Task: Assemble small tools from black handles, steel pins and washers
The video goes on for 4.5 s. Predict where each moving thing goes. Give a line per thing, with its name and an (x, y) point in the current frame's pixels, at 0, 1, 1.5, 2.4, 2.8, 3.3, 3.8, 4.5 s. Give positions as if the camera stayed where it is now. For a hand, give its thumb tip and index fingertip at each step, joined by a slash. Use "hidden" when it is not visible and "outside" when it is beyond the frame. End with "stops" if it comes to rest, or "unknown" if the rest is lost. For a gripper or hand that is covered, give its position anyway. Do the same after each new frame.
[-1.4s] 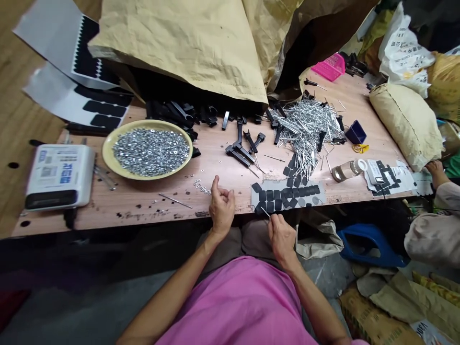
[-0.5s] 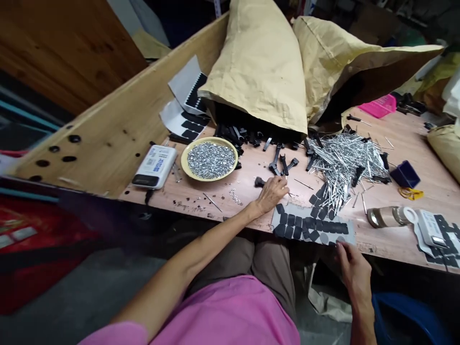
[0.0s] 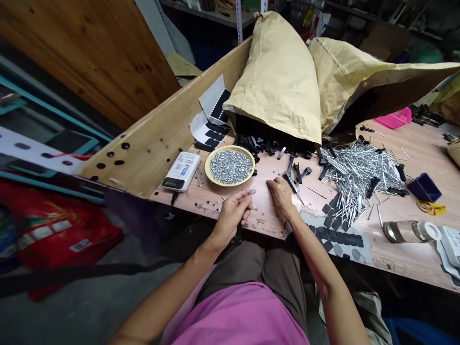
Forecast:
black handle with steel pin: (241, 206) (260, 208) (263, 208) (267, 210) (269, 209) (266, 212) (275, 218) (320, 253)
left hand: (257, 194)/(255, 193) (276, 202)/(280, 197) (278, 203)/(281, 196) (280, 211)/(286, 208) (280, 209)/(288, 206) (282, 206)/(289, 203) (285, 199)/(283, 200) (287, 227)/(287, 219)
right hand: (271, 185)/(267, 186) (276, 190)/(283, 190) (279, 197)/(280, 197) (285, 203)/(280, 203) (285, 202)/(283, 202) (287, 197)/(283, 193) (288, 205)/(287, 205) (321, 253)/(316, 253)

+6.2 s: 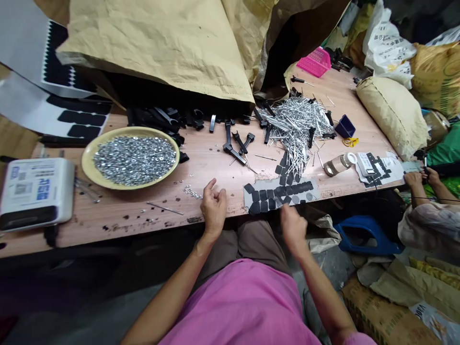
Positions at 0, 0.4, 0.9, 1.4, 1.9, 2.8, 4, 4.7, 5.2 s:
black handle with steel pin: (286, 211) (270, 215) (307, 222) hidden hidden hidden hidden hidden hidden
black handle with steel pin: (234, 153) (234, 153) (234, 151) (244, 174) (187, 232) (217, 211) (231, 207) stops
left hand: (221, 190)/(215, 179) (223, 190)/(216, 178) (245, 165)/(248, 163) (249, 169)/(254, 167) (192, 198)/(195, 192) (232, 195)/(231, 185) (244, 200)/(248, 194) (247, 199)/(252, 192) (247, 201)/(253, 194)
right hand: (277, 215)/(274, 218) (272, 219)/(270, 222) (310, 224)/(312, 222) (261, 183)/(255, 185) (201, 173)/(194, 175) (233, 186)/(235, 183) (246, 189)/(242, 196) (249, 190)/(247, 192) (252, 190)/(246, 193)

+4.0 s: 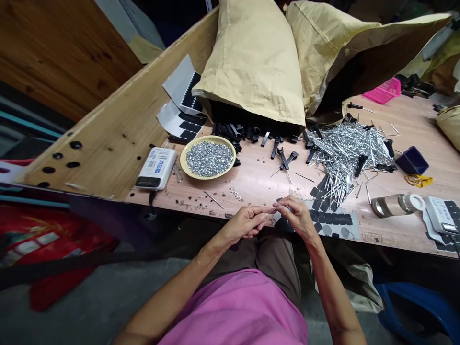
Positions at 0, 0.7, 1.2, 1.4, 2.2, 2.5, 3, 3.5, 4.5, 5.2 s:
black handle with steel pin: (259, 218) (261, 217) (260, 218) (260, 219) (261, 221) (265, 222) (277, 232) (287, 232) (288, 228) (292, 226)
left hand: (272, 216)/(277, 211) (275, 216)/(281, 209) (275, 217)/(281, 212) (275, 218)/(281, 213) (278, 220)/(285, 215) (282, 221)/(287, 215) (287, 231)/(290, 225) (293, 233)/(295, 227) (293, 222)/(294, 219) (291, 220)/(297, 218)
right hand: (276, 206)/(271, 210) (279, 207)/(277, 208) (282, 208)/(276, 209) (283, 210)/(276, 212) (283, 211)/(278, 212) (287, 213)/(281, 211) (292, 224)/(285, 222) (297, 224)/(292, 223) (300, 214)/(291, 211) (298, 211)/(295, 212)

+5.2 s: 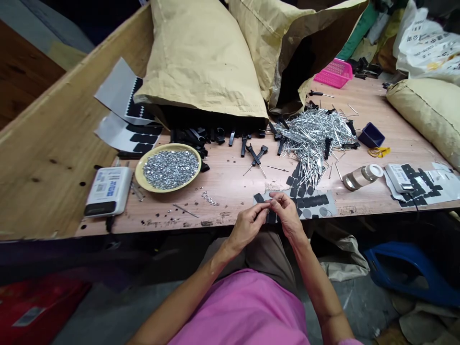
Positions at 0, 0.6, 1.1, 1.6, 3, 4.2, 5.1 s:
black handle with steel pin: (267, 215) (266, 226) (285, 227) (270, 234) (275, 230) hidden hidden
black handle with steel pin: (262, 152) (262, 152) (262, 152) (262, 152) (262, 152) (259, 186) (213, 165)
left hand: (268, 209)/(274, 207) (270, 202)/(268, 203) (265, 215)/(264, 208) (237, 202)/(231, 191) (256, 168)/(256, 164) (260, 190)/(254, 184) (231, 177)/(236, 175)
right hand: (271, 200)/(271, 202) (269, 214)/(267, 210) (284, 227)/(280, 229) (279, 233)/(277, 235) (275, 232)/(270, 234) (330, 239)/(325, 245) (247, 172)/(243, 170)

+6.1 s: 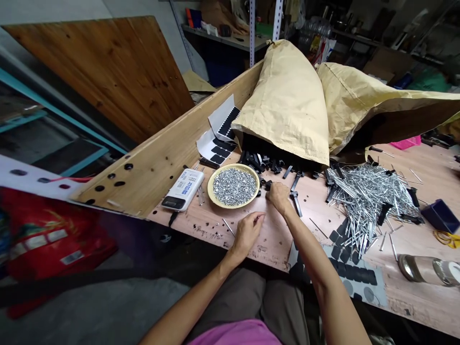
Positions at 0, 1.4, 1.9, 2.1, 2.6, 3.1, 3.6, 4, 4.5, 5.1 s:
black handle with steel pin: (268, 186) (280, 217) (249, 229) (240, 241) (244, 248) (264, 264) (279, 244) (293, 257) (286, 251) (271, 294)
steel pin: hidden hidden hidden (225, 262) (229, 264) (255, 291) (282, 255) (292, 275) (286, 301) hidden
left hand: (263, 217)/(267, 216) (269, 211)/(268, 203) (251, 217)/(258, 215) (247, 237)/(260, 230) (252, 247)/(264, 243) (271, 248)/(276, 244) (277, 231)/(278, 221) (292, 250)/(296, 240) (282, 244)/(287, 235) (275, 301)/(275, 299)
right hand: (273, 192)/(270, 189) (275, 219)/(274, 224) (266, 229)/(266, 216) (270, 224)/(264, 220) (262, 234)/(257, 236) (296, 231)/(292, 229) (303, 253)/(299, 246) (321, 251)/(319, 248) (311, 268)/(307, 262) (293, 303)/(284, 300)

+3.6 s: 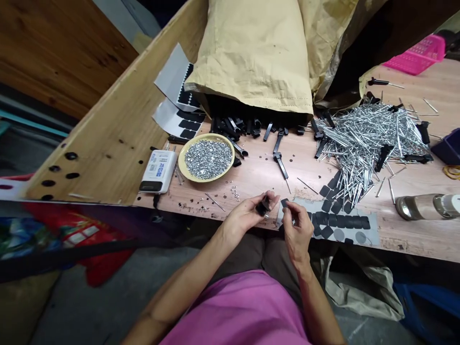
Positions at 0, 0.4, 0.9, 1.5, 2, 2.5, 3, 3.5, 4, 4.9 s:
black handle with steel pin: (263, 206) (277, 216) (273, 211) (262, 249) (266, 248) (255, 259) (262, 239) (271, 224) (283, 215) (275, 207)
steel pin: (267, 216) (277, 232) (271, 254) hidden hidden (284, 263) (290, 229) (279, 234) (285, 219) (277, 205)
left hand: (261, 195)/(261, 184) (277, 210)/(280, 200) (269, 206)/(274, 197) (268, 255)/(268, 253) (261, 258)/(259, 267) (266, 257)/(270, 258) (265, 212)/(267, 220) (266, 194)/(265, 207) (276, 204)/(278, 211) (277, 197)/(278, 200)
right hand: (287, 210)/(283, 205) (307, 207)/(307, 204) (296, 223)/(292, 218) (287, 254)/(280, 252) (285, 259)/(281, 254) (282, 268)/(280, 258) (294, 250)/(297, 244) (283, 249)/(282, 244) (282, 232)/(288, 211) (315, 237)/(310, 232)

